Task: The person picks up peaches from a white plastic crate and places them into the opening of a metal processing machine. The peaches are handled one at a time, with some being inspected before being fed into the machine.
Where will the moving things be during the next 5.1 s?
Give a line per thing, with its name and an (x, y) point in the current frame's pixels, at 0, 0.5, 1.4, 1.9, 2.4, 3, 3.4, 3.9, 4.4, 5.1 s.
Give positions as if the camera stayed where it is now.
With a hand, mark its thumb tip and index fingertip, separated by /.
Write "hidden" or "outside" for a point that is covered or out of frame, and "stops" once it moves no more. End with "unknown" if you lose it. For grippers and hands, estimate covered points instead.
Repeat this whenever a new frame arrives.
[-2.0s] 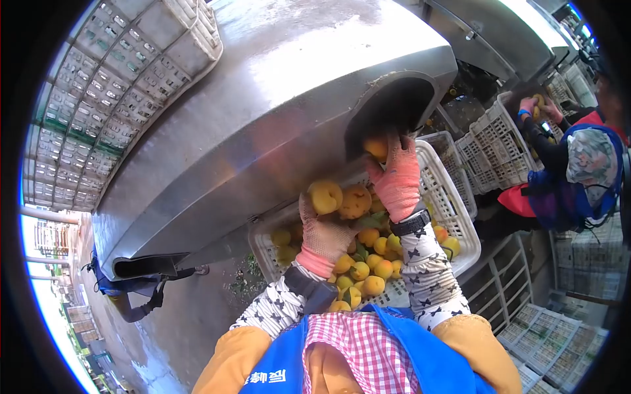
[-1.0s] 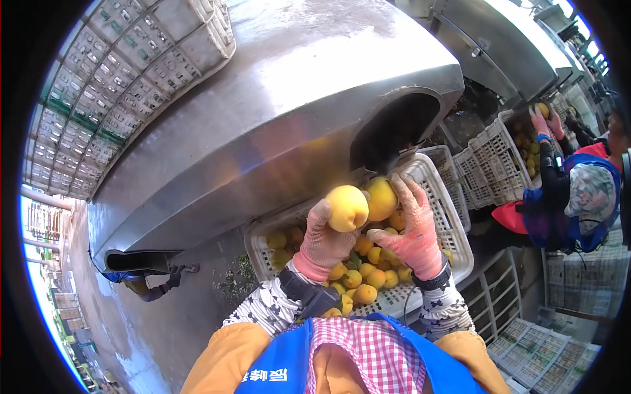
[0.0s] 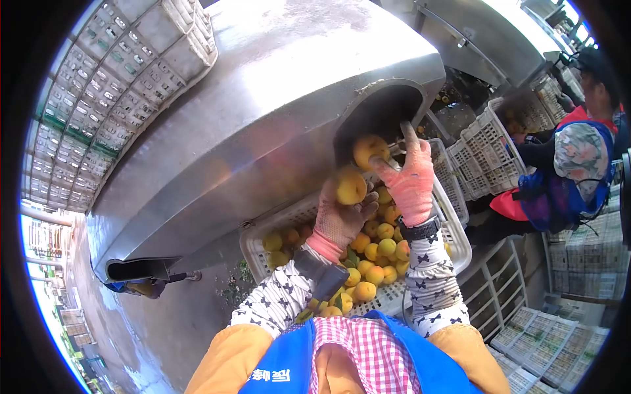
yellow peach with red blush: (371, 152) (371, 158) (381, 173) (354, 136) hidden hidden hidden hidden hidden hidden
yellow peach: (349, 185) (332, 207) (338, 173) (328, 196) (362, 156) (366, 152) (373, 187) hidden hidden hidden
yellow-green peach: hidden hidden hidden hidden hidden hidden hidden hidden (382, 236) (373, 178)
left hand: (327, 177)/(356, 175) (308, 199)/(341, 194) (312, 160)/(346, 156) (303, 186)/(334, 183) (352, 188)/(369, 184) (335, 189)/(355, 191) (352, 168)/(372, 169) (352, 237)/(349, 221) (356, 258)/(358, 239) (295, 204)/(339, 205)
right hand: (371, 165)/(401, 126) (359, 171)/(383, 135) (375, 197)/(388, 143) (341, 141)/(377, 113) (356, 170)/(375, 140) (358, 166)/(375, 132) (366, 202)/(378, 156) (374, 141)/(380, 125) (383, 248)/(386, 230) (386, 180)/(381, 152)

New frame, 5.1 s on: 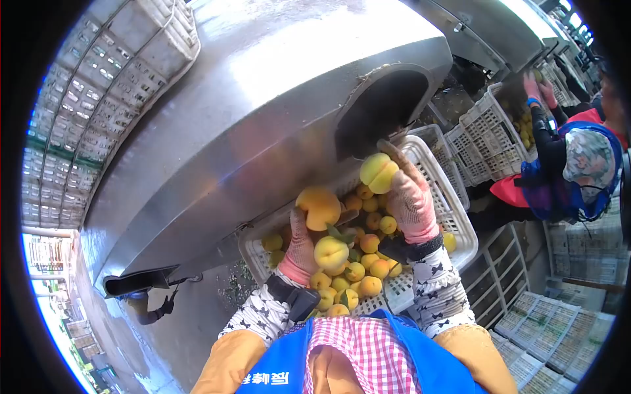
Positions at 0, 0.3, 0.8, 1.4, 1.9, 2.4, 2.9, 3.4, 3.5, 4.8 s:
yellow-green peach: (379, 172) (376, 207) (376, 140) hidden hidden hidden hidden hidden hidden hidden
large yellow-orange peach: (318, 208) (334, 205) (336, 187) (349, 191) (357, 128) hidden hidden hidden hidden hidden
pale yellow-green peach: (331, 253) (345, 252) (351, 235) (351, 240) (345, 240) (352, 221) (363, 136) hidden hidden hidden
left hand: (294, 204)/(341, 201) (295, 205)/(350, 201) (308, 192)/(353, 189) (320, 180)/(363, 183) (315, 190)/(350, 202) (326, 197)/(347, 190) (331, 207)/(344, 212) (337, 277)/(339, 255) (336, 277)/(340, 255) (347, 201)/(361, 183)
right hand: (394, 175)/(385, 143) (371, 224)/(383, 172) (364, 155)/(386, 118) (363, 210)/(368, 149) (347, 135)/(367, 105) (345, 240)/(355, 190) (354, 147)/(371, 119) (393, 181)/(392, 167) (385, 228)/(382, 213) (355, 224)/(371, 168)

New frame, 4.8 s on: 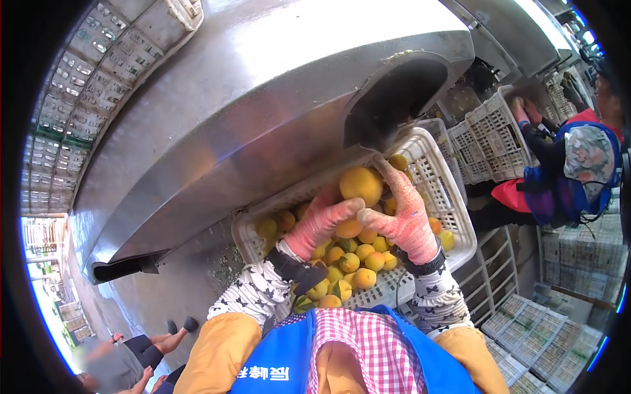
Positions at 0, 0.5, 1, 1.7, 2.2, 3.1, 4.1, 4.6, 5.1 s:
golden yellow peach: (361, 186) (382, 165) hidden hidden hidden hidden hidden hidden hidden
yellow-orange peach: (348, 226) (364, 213) (350, 197) (380, 149) (374, 95) hidden hidden hidden hidden
yellow peach: hidden hidden hidden hidden hidden hidden (337, 256) (310, 262) (373, 137)
yellow-green peach: hidden hidden hidden hidden hidden hidden (279, 254) (273, 265) (303, 242)
yellow peach: hidden hidden hidden hidden hidden hidden (296, 277) (290, 296) (313, 278)
left hand: (353, 193)/(367, 174) (365, 178)/(370, 162) (353, 197)/(353, 181) (348, 176)/(358, 162) (326, 227)/(328, 221) (334, 280)/(343, 260) (269, 252)/(302, 250) (245, 261)/(291, 247) (272, 237)/(317, 233)
right hand: (359, 219)/(379, 159) (369, 189)/(405, 142) (364, 123)/(397, 82) (368, 166)/(396, 126) (361, 111)/(382, 94) (365, 236)/(366, 222) (341, 265)/(331, 241) (327, 288)/(320, 233) (361, 150)/(388, 116)

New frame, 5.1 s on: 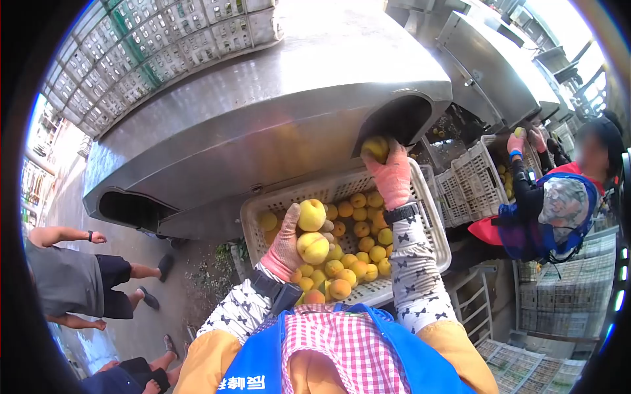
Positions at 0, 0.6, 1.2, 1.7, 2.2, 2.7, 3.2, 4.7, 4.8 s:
yellow-green peach: (311, 215) (328, 203) hidden hidden hidden hidden hidden hidden hidden
yellow peach: (313, 247) (322, 235) (328, 219) (351, 196) hidden hidden hidden hidden hidden
yellow peach: hidden hidden hidden hidden hidden (357, 263) (379, 206) hidden hidden
yellow-green peach: hidden hidden hidden hidden hidden hidden (344, 211) (361, 172) (370, 165)
yellow-orange peach: hidden hidden hidden hidden hidden hidden (332, 239) (356, 206) (358, 205)
left hand: (289, 203)/(322, 212) (314, 201)/(333, 201) (313, 190)/(328, 190) (336, 194)/(348, 189) (330, 246)/(326, 233) (339, 262)/(339, 240) (340, 208)/(352, 216) (360, 172)/(363, 166) (363, 171)/(363, 164)
right hand: (364, 157)/(387, 137) (344, 213)/(354, 178) (360, 140)/(376, 125) (342, 204)/(366, 171) (382, 133)/(388, 124) (360, 268)/(356, 256) (384, 218)/(378, 191) (359, 187)/(367, 156) (366, 178)/(377, 149)

